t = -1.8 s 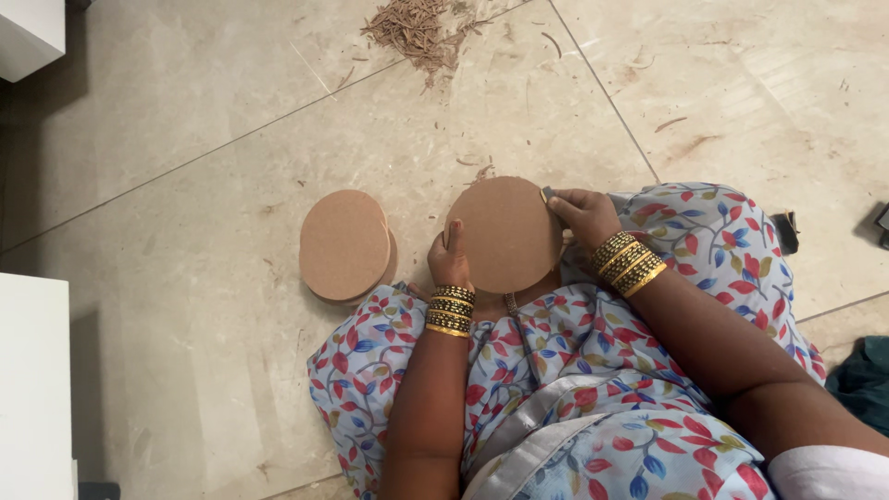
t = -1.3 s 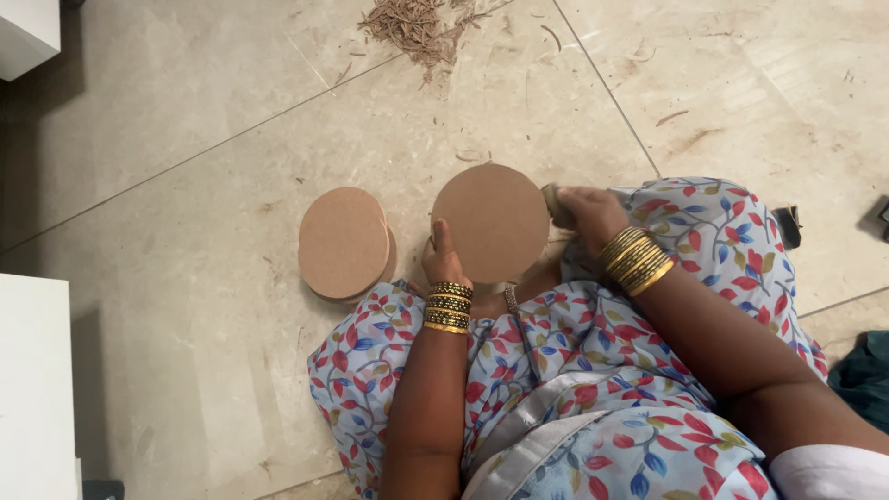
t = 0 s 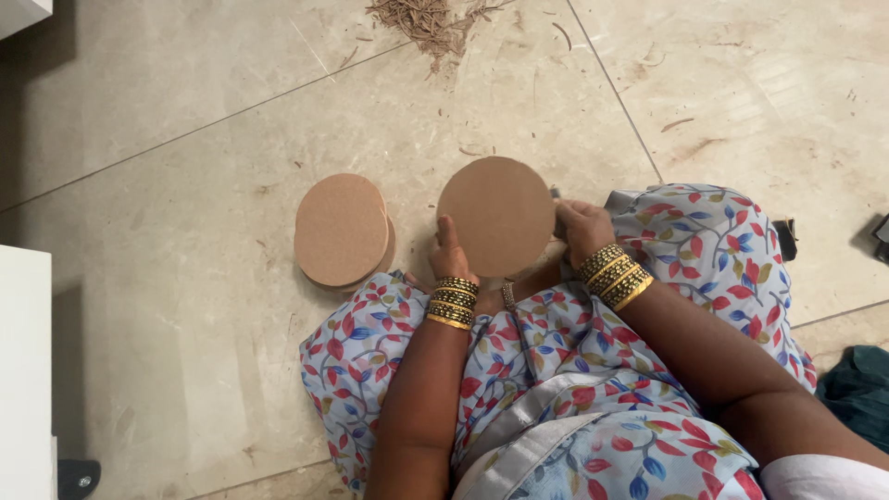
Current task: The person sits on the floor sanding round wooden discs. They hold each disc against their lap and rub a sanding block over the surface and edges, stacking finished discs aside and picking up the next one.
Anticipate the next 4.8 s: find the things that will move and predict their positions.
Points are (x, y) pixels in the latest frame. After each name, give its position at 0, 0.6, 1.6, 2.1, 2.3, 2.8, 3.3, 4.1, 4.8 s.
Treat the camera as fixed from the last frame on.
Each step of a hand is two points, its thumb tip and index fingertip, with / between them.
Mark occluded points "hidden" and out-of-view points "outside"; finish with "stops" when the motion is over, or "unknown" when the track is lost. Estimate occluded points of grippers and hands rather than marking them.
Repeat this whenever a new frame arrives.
round wooden disc: (496, 217) (492, 216) (486, 214) (507, 227) (513, 228) (517, 239) (521, 242) (513, 234) (501, 226)
small dark sanding block: (558, 211) (553, 210) (570, 200) (560, 204) (566, 194) (558, 198) (554, 192) (572, 195) (566, 187)
left hand: (444, 216)/(450, 219) (441, 216)/(448, 214) (440, 213)/(446, 217) (460, 214)/(466, 218) (459, 216)/(470, 215) (475, 218)/(478, 221) (477, 216)/(481, 221) (464, 214)/(471, 216) (489, 223)/(477, 222)
right hand: (554, 206)/(544, 210) (551, 199)/(540, 205) (575, 190)/(559, 198) (562, 195)/(548, 199) (560, 203)/(553, 204) (560, 197)/(548, 203) (557, 194)/(545, 203) (571, 188)/(563, 183) (573, 178)/(561, 187)

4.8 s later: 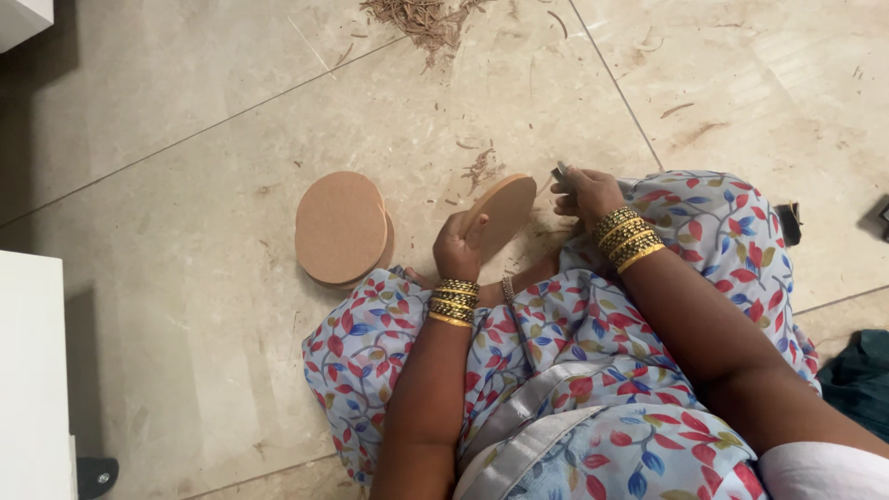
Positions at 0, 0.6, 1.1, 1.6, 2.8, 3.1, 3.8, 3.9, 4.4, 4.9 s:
round wooden disc: (497, 219) (511, 224) stops
small dark sanding block: (563, 178) (496, 215) (524, 190) (511, 204) (513, 216) (537, 188) (533, 185) (532, 187) (507, 209) (499, 221)
left hand: (485, 216)/(473, 215) (505, 229)/(490, 222) (510, 231)/(494, 217) (508, 233)/(494, 218) (516, 236)/(506, 222) (512, 234)/(502, 218) (508, 234)/(493, 220) (508, 233)/(492, 219) (509, 234)/(494, 222) (510, 234)/(499, 232)
right hand: (569, 168)/(558, 177) (513, 219)/(504, 205) (531, 199)/(525, 189) (518, 222)/(511, 208) (532, 223)/(518, 203) (540, 207)/(531, 188) (544, 205)/(531, 189) (539, 207)/(531, 194) (535, 219)/(517, 197) (520, 236)/(507, 219)

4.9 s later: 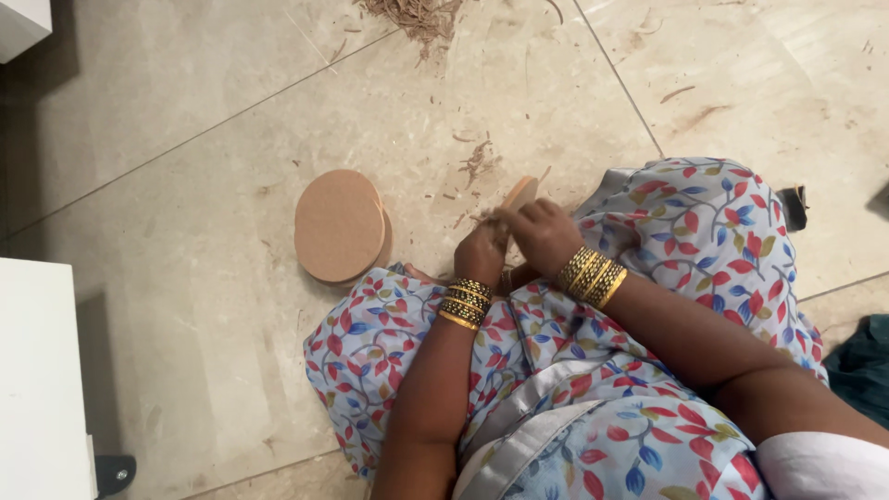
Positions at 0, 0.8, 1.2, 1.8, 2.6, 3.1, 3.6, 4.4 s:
small dark sanding block: (493, 215) (484, 228) (531, 187) (508, 194) (505, 194) (544, 170) (515, 187) (504, 205)
left hand: (506, 227)/(496, 226) (507, 231)/(500, 226) (507, 232)/(495, 221) (503, 224)/(490, 211) (503, 224)/(494, 206) (501, 227)/(489, 210) (502, 225)/(490, 208) (501, 223)/(498, 206)
right hand: (515, 230)/(501, 214) (514, 239)/(494, 220) (543, 194)/(541, 185) (520, 204)/(510, 193) (532, 196)/(519, 186) (549, 181)/(546, 177) (523, 203)/(514, 187) (533, 206)/(519, 190)

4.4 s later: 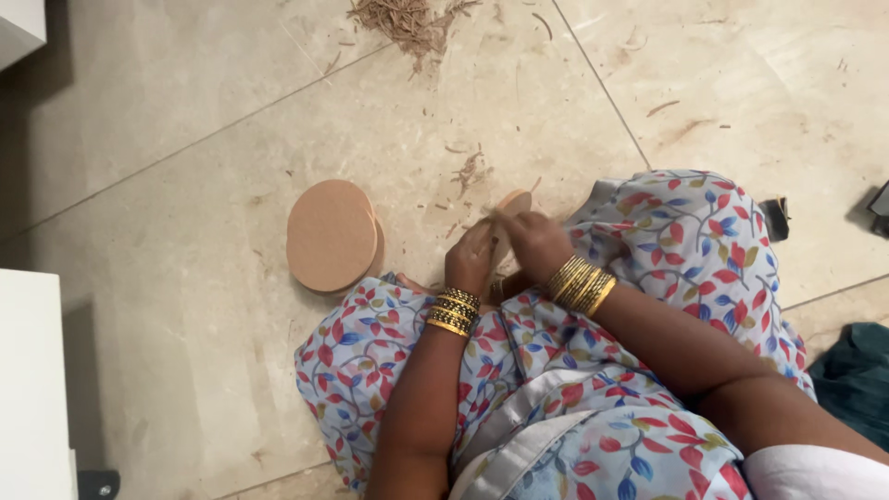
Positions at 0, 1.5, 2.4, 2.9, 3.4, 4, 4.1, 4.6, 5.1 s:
small dark sanding block: (495, 215) (501, 201) (527, 177) (505, 194) (509, 196) (526, 192) (532, 176) (514, 186) (488, 202)
left hand: (492, 233)/(488, 216) (496, 238)/(488, 221) (499, 238)/(483, 222) (492, 236)/(478, 221) (491, 236)/(478, 223) (485, 232)/(470, 220) (494, 232)/(477, 220) (490, 240)/(480, 218) (498, 237)/(493, 213)
right hand: (522, 216)/(509, 201) (511, 215)/(500, 198) (535, 188)/(530, 177) (522, 206)/(512, 194) (522, 202)/(511, 197) (535, 189)/(528, 188) (539, 184)/(533, 178) (519, 200)/(512, 193) (512, 206)/(501, 189)

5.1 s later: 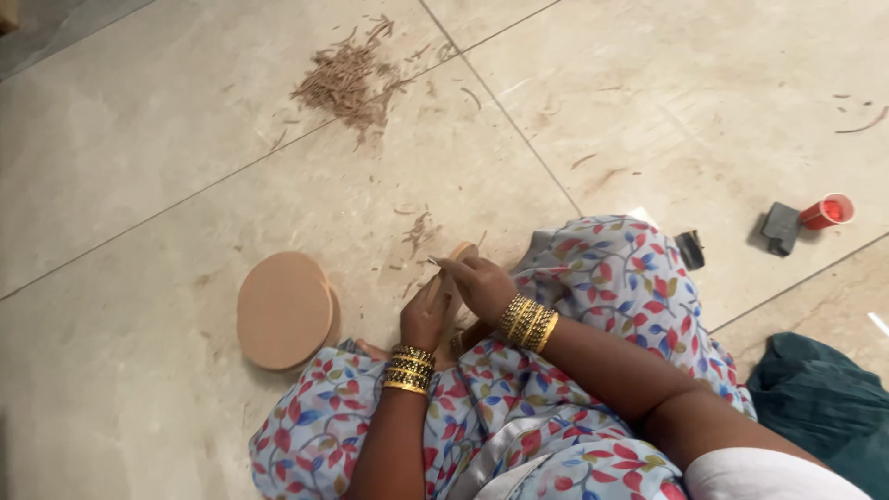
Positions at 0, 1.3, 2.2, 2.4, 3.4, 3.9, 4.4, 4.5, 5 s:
small dark sanding block: (438, 261) (452, 251) (446, 251) (464, 240) (456, 257) (462, 245) (462, 244) (479, 245) (433, 275)
left hand: (452, 293)/(444, 270) (448, 296)/(435, 279) (443, 294)/(427, 280) (441, 291)/(427, 279) (452, 296)/(440, 279) (454, 300)/(443, 282) (455, 300)/(443, 282) (455, 300)/(443, 283) (453, 297)/(442, 290)
right hand: (461, 262)/(448, 248) (468, 261)/(456, 252) (457, 262)/(460, 252) (466, 247)/(470, 242) (467, 263)/(459, 250) (475, 246)/(470, 246) (476, 249)/(473, 246) (483, 241)/(482, 237) (450, 287)/(445, 274)

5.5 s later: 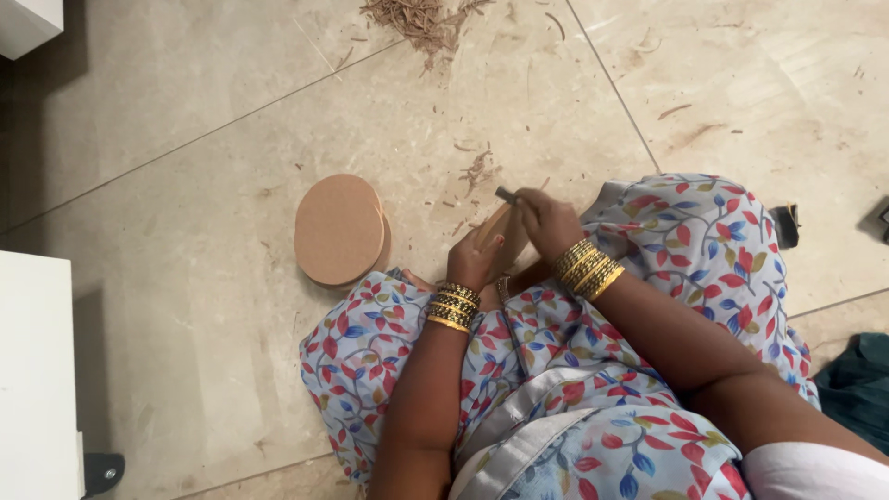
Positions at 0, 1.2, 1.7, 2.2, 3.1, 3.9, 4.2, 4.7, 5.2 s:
round wooden disc: (500, 240) (504, 234) (497, 238) (440, 215) (484, 225) (496, 231) (491, 218) stops
small dark sanding block: (507, 196) (528, 189) (536, 196) (557, 181) (542, 200) (531, 196) (522, 178) (534, 183) (529, 168)
left hand: (501, 237)/(487, 224) (500, 238)/(487, 224) (493, 235)/(481, 221) (422, 220)/(420, 214) (472, 223)/(465, 216) (492, 223)/(480, 212) (484, 213)/(471, 207) (488, 221)/(475, 213) (488, 224)/(472, 213)
right hand: (521, 205)/(520, 197) (533, 192)/(528, 185) (543, 192)/(541, 189) (560, 193)/(560, 179) (550, 206)/(545, 196) (538, 207)/(531, 196) (531, 200)/(525, 176) (537, 207)/(534, 175) (539, 192)/(528, 168)

